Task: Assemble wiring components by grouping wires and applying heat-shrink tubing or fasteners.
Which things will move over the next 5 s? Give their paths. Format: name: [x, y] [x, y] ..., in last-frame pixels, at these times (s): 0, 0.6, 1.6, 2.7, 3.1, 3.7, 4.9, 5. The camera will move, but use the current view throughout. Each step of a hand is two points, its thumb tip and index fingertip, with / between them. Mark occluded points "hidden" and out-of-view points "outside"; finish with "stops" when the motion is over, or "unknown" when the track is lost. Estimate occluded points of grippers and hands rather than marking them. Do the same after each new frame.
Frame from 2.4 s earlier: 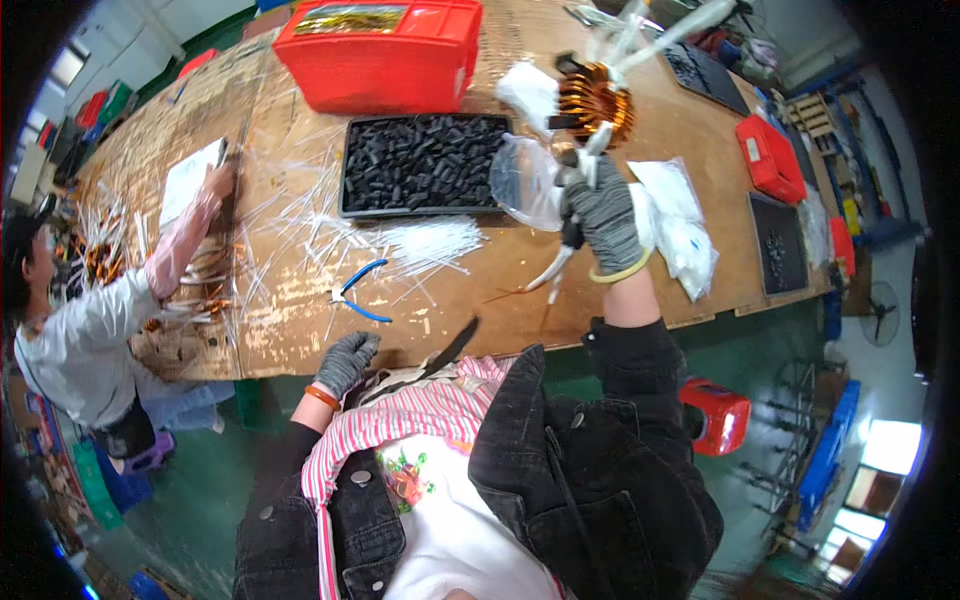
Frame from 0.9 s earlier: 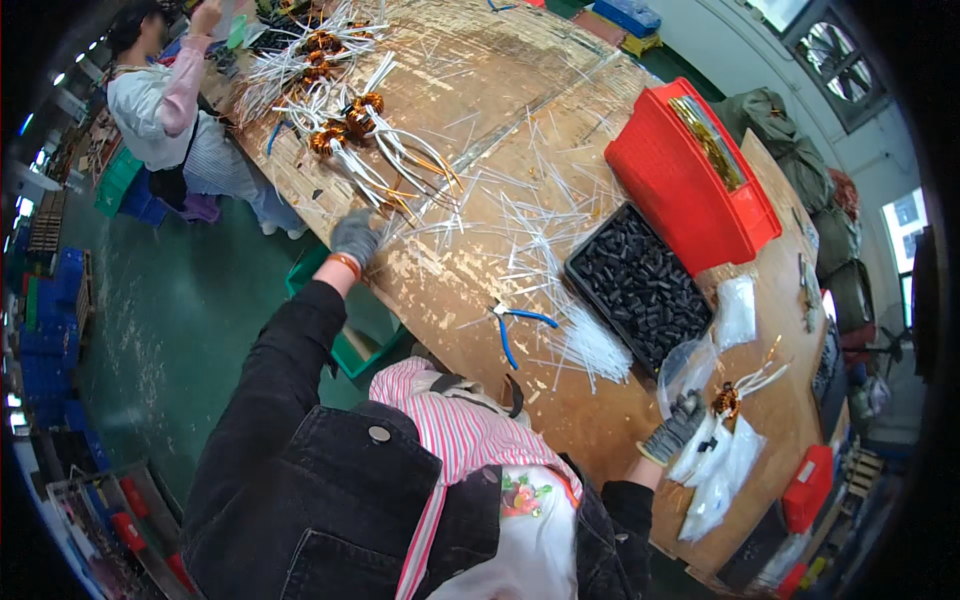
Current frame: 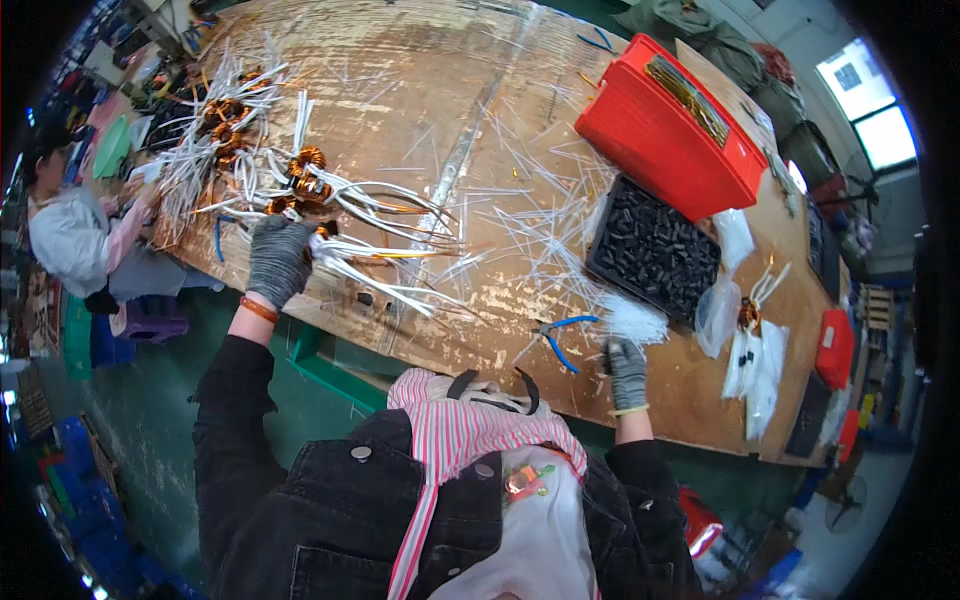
copper coil with white leads: [307, 235] [501, 333] [469, 355] [484, 339] [490, 349] [489, 338] stops
left hand: [305, 247]/[316, 226] [509, 352]/[509, 314] [435, 336]/[450, 317] [547, 355]/[546, 331] [552, 358]/[538, 355] [547, 358]/[548, 353] [562, 341]/[557, 331] [559, 342]/[553, 332]
right hand: [610, 345]/[605, 346] [593, 328]/[572, 310] [598, 341]/[607, 302] [592, 369]/[593, 361] [611, 390]/[616, 384] [608, 396]/[611, 391] [656, 414]/[660, 414] [657, 398]/[658, 397]

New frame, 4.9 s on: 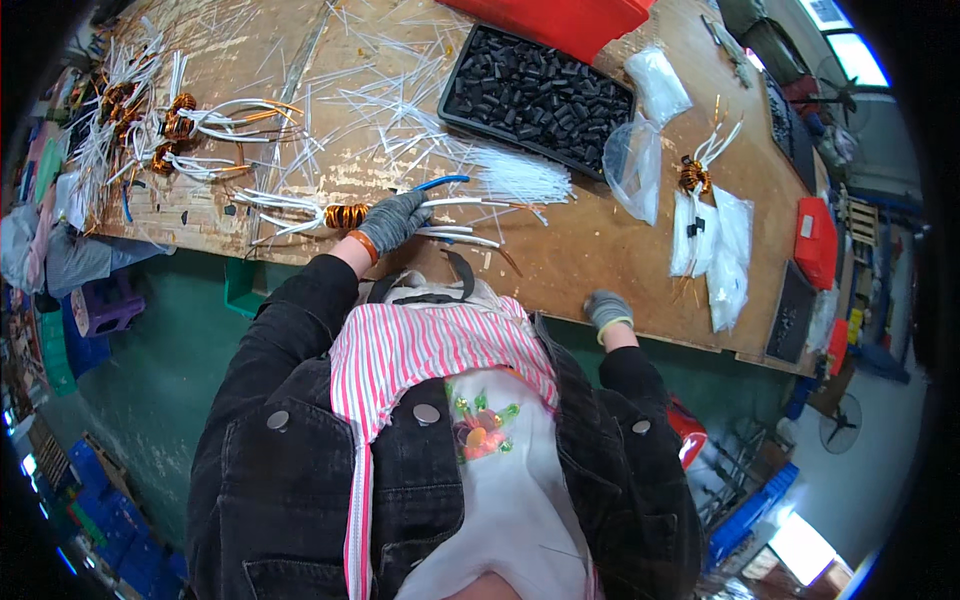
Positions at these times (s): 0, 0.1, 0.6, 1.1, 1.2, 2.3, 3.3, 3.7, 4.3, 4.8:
right hand: [586, 300]/[593, 300] [581, 278]/[585, 278] [481, 252]/[478, 243] [506, 271]/[510, 269] [510, 258]/[517, 251] [525, 196]/[522, 192] [548, 201]/[542, 193] [549, 186]/[539, 188] [566, 103]/[580, 77] [572, 103]/[574, 88]

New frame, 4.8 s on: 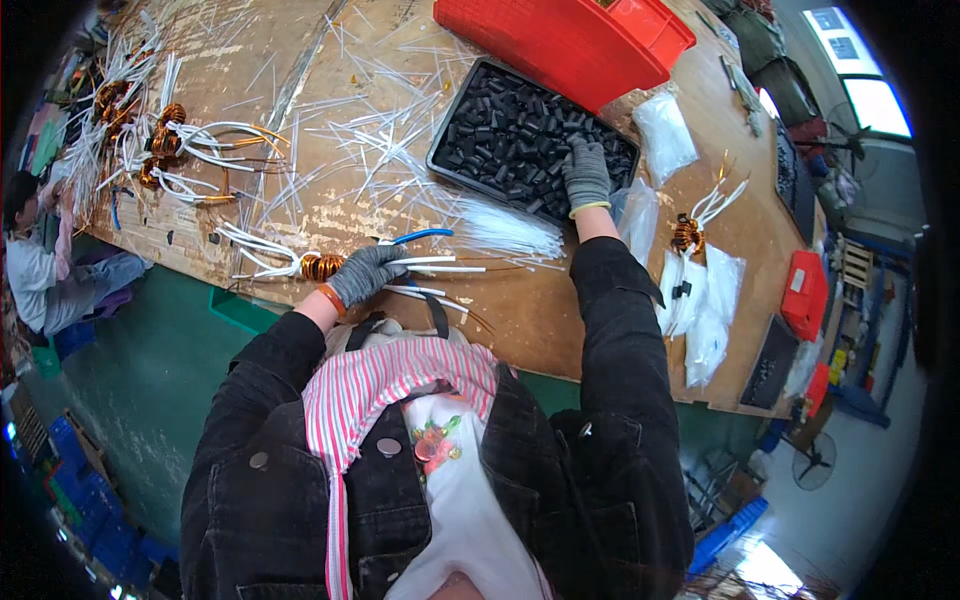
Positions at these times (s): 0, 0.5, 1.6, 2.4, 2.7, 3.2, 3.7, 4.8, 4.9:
short black sleeve: hidden hidden hidden [533, 266] [539, 266] [515, 259] [406, 266] hidden hidden
right hand: [568, 155]/[572, 138] [583, 144]/[592, 135] [554, 197]/[550, 187] [550, 258]/[536, 260] [554, 260]/[541, 259] [520, 257]/[518, 256] [404, 271]/[405, 264] [578, 267]/[564, 267] [590, 271]/[571, 270]

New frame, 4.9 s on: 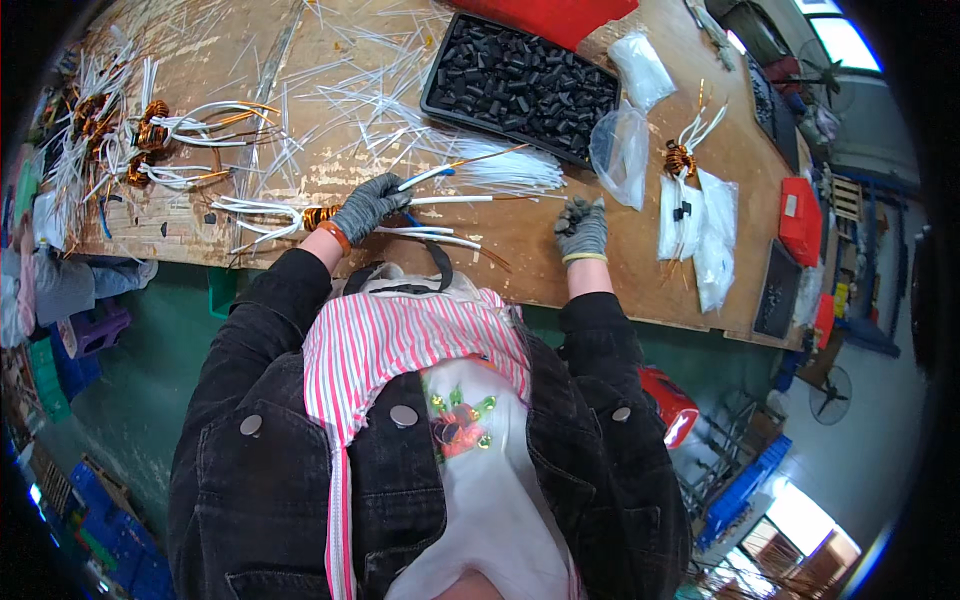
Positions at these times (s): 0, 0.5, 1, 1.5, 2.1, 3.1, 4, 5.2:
short black sleeve: hidden [542, 203] [531, 201] [458, 204] [425, 205] [419, 199] stops
short black sleeve: hidden hidden hidden hidden hidden hidden [517, 211] [542, 213]
left hand: [410, 196]/[410, 192] [412, 199]/[410, 194] [412, 200]/[409, 192] [411, 203]/[413, 189] [398, 206]/[402, 182] [409, 230]/[413, 220] stops
right hand: [595, 195]/[577, 196] [555, 193]/[547, 191] [540, 192]/[537, 184] [462, 198]/[459, 201] [439, 220]/[437, 225] [476, 224]/[462, 221] [534, 200]/[515, 210] [551, 212]/[547, 202]

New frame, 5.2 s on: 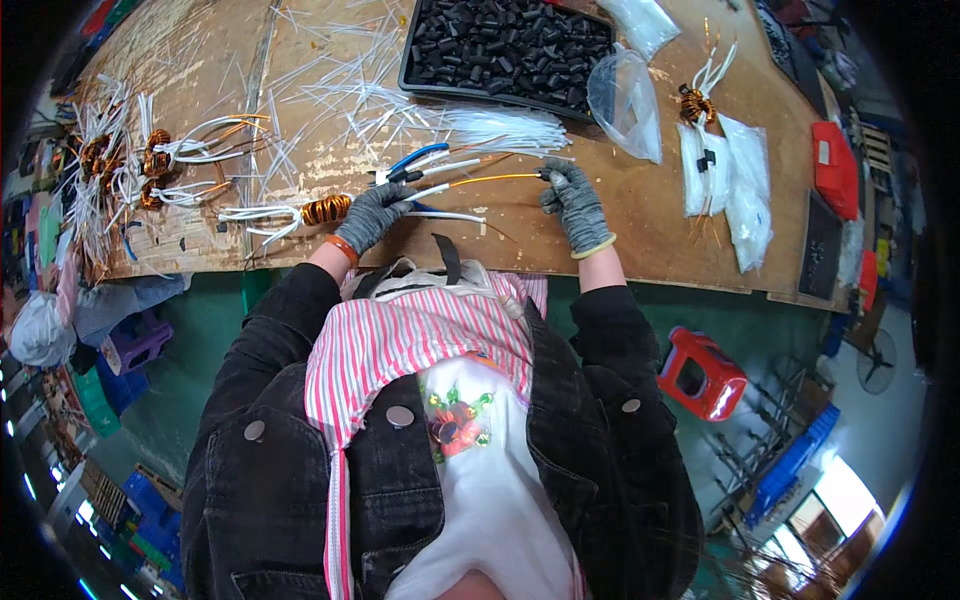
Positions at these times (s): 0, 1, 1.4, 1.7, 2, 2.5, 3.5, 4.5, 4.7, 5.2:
short black sleeve: [545, 175] [535, 179] [482, 176] [447, 193] [421, 200] [416, 197] [407, 192] stops
right hand: [554, 173]/[549, 163] [540, 168]/[547, 157] [481, 176]/[480, 175] [454, 184]/[452, 178] [415, 198]/[420, 211] [462, 237]/[454, 240] [508, 175]/[489, 184] [578, 146]/[573, 148] [577, 204]/[572, 203] [557, 204]/[561, 200]

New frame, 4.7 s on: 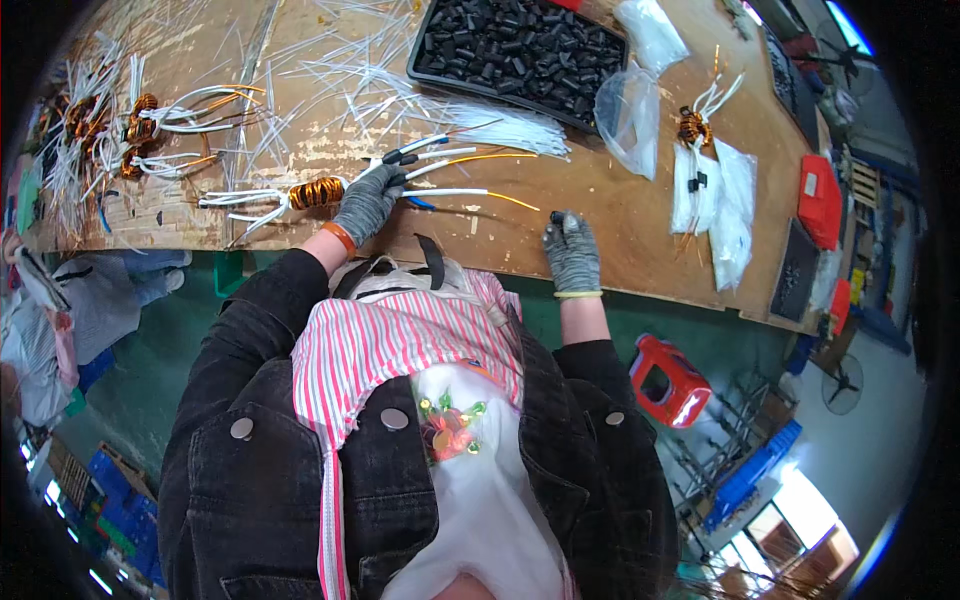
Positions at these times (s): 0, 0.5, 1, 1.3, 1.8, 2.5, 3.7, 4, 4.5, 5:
copper coil with white leads: [317, 193] [317, 193] [317, 191] [318, 192] [311, 193] [289, 201] [374, 116] stops
short black sleeve: [391, 156] [392, 155] [392, 155] [394, 158] [395, 157] [359, 167] [428, 172] stops
short black sleeve: [408, 159] [408, 158] [409, 158] [411, 159] [411, 160] [382, 165] [432, 189] [410, 187] [421, 181] [429, 190]
short black sleeve: [398, 180] [397, 179] [399, 179] [401, 182] [404, 190] [378, 203] [416, 184] stops
short black sleeve: [557, 217] [541, 211] [470, 189] [417, 198] [420, 202] [392, 212] [414, 197] [412, 199] [409, 201] [406, 203]
left hand: [397, 187]/[402, 174] [397, 186]/[400, 173] [396, 187]/[400, 171] [399, 189]/[402, 174] [380, 192]/[394, 164] [284, 204]/[300, 179] [405, 192]/[406, 199] [414, 202]/[415, 206] [408, 191]/[415, 196] [408, 199]/[414, 206]
right hand: [572, 214]/[566, 211] [553, 212]/[556, 207] [472, 190]/[474, 185] [421, 202]/[421, 207] [451, 219]/[450, 219] [450, 181]/[451, 116] [458, 209]/[456, 204] [432, 206]/[424, 198] [443, 209]/[442, 219] [495, 158]/[494, 135]

